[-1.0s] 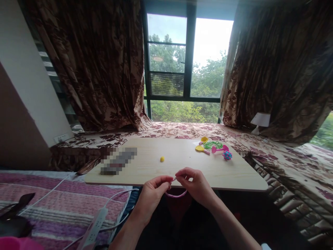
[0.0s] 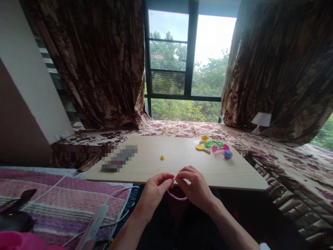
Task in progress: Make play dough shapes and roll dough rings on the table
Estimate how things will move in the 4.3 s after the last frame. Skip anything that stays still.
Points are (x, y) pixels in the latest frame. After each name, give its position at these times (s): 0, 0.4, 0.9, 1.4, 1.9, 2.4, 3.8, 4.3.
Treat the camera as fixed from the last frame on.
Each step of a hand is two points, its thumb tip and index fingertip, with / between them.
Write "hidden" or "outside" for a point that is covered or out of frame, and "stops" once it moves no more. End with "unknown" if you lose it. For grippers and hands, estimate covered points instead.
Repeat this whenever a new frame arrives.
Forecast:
pink play dough strand / ring: (177, 192) (177, 190) (178, 191) (178, 193) (184, 176) (185, 176) (188, 174) (188, 184)
left hand: (173, 180)/(175, 177) (175, 179)/(177, 184) (178, 180)/(180, 177) (175, 178)/(177, 183) (177, 162)/(178, 169) (180, 172)/(182, 172) (185, 165)/(186, 167) (183, 176)/(189, 184)
right hand: (179, 178)/(176, 184) (180, 180)/(177, 172) (182, 179)/(178, 180) (182, 180)/(179, 180) (197, 167)/(192, 167) (201, 171)/(196, 170) (198, 166)/(192, 164) (191, 170)/(188, 174)

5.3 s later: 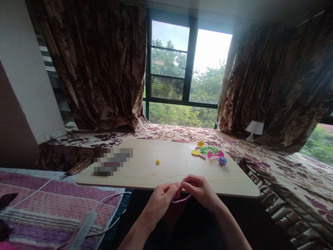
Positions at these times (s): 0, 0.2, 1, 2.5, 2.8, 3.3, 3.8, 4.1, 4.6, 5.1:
pink play dough strand / ring: (182, 195) (183, 191) (232, 174) (201, 193) (200, 192) (201, 191) (216, 162) (217, 171) stops
yellow play dough piece: (158, 162) (158, 162) (158, 162) (158, 162) (158, 162) (158, 162) (158, 162) (158, 162) (171, 162) (183, 171)
left hand: (180, 185)/(184, 195) (184, 185)/(187, 187) (181, 176)/(180, 174) (202, 180)/(203, 195) (203, 183)/(203, 194) (205, 179)/(206, 188) (177, 173)/(178, 171) (153, 161)/(152, 159) (174, 162)/(173, 162) (182, 169)/(183, 168)
right hand: (183, 184)/(181, 187) (186, 183)/(182, 180) (244, 170)/(241, 166) (211, 185)/(206, 185) (210, 186)/(206, 186) (211, 185)/(206, 185) (219, 167)/(218, 167) (231, 165)/(228, 162) (194, 172)/(191, 170) (186, 165)/(182, 166)

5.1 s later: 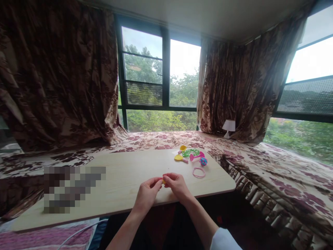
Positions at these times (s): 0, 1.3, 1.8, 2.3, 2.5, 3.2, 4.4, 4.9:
left hand: (161, 181)/(162, 179) (144, 188)/(140, 178) stops
right hand: (165, 176)/(162, 176) (158, 182)/(163, 173) (157, 189)/(161, 179) (154, 190)/(160, 177) (155, 191)/(159, 180) (154, 192)/(158, 180) (152, 186)/(156, 175) (153, 175)/(157, 167)

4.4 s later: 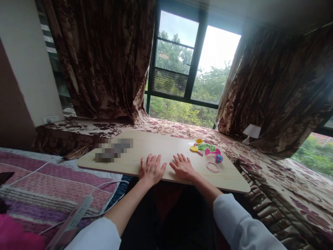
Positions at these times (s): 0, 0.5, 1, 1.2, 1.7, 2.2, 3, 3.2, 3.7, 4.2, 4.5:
yellow play dough piece: hidden hidden hidden hidden hidden hidden (178, 171) (182, 171) (185, 177) (185, 174) (185, 172)
left hand: (165, 164)/(162, 156) (165, 164)/(162, 156) (165, 164)/(162, 156) (165, 164)/(162, 156) (165, 164)/(162, 156) (163, 164)/(162, 156) (162, 163)/(162, 155) (161, 162)/(161, 155) (154, 161)/(155, 156) stops
right hand: (172, 164)/(175, 157) (173, 156)/(176, 150) (169, 172)/(170, 162) (172, 157)/(174, 152) (169, 169)/(170, 161) (169, 175)/(169, 165) (172, 159)/(172, 155) (172, 148)/(172, 145) (161, 167)/(164, 158) (164, 160)/(167, 153) (166, 156)/(168, 150)

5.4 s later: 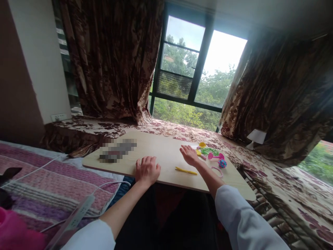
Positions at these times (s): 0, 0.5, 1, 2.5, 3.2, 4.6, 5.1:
right hand: (180, 151)/(181, 147) (176, 173)/(178, 164) (175, 177)/(177, 165) (174, 170)/(177, 162) (175, 168)/(177, 161) (175, 163)/(177, 157) (169, 155)/(172, 150)

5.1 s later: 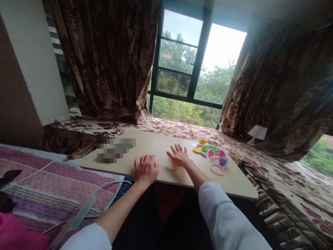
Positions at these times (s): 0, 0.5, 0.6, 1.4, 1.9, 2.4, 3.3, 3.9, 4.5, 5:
yellow play dough piece: hidden hidden (188, 169) (185, 163) (183, 172) (183, 166) (182, 173) (182, 174) (183, 172) (184, 169)
right hand: (167, 152)/(171, 146) (161, 162)/(165, 155) (163, 159)/(168, 151) (180, 148)/(180, 144) (182, 177)/(184, 165) (181, 163)/(186, 156) (184, 174)/(185, 165) (184, 160)/(187, 153) (185, 158)/(189, 152) (187, 155)/(190, 148)

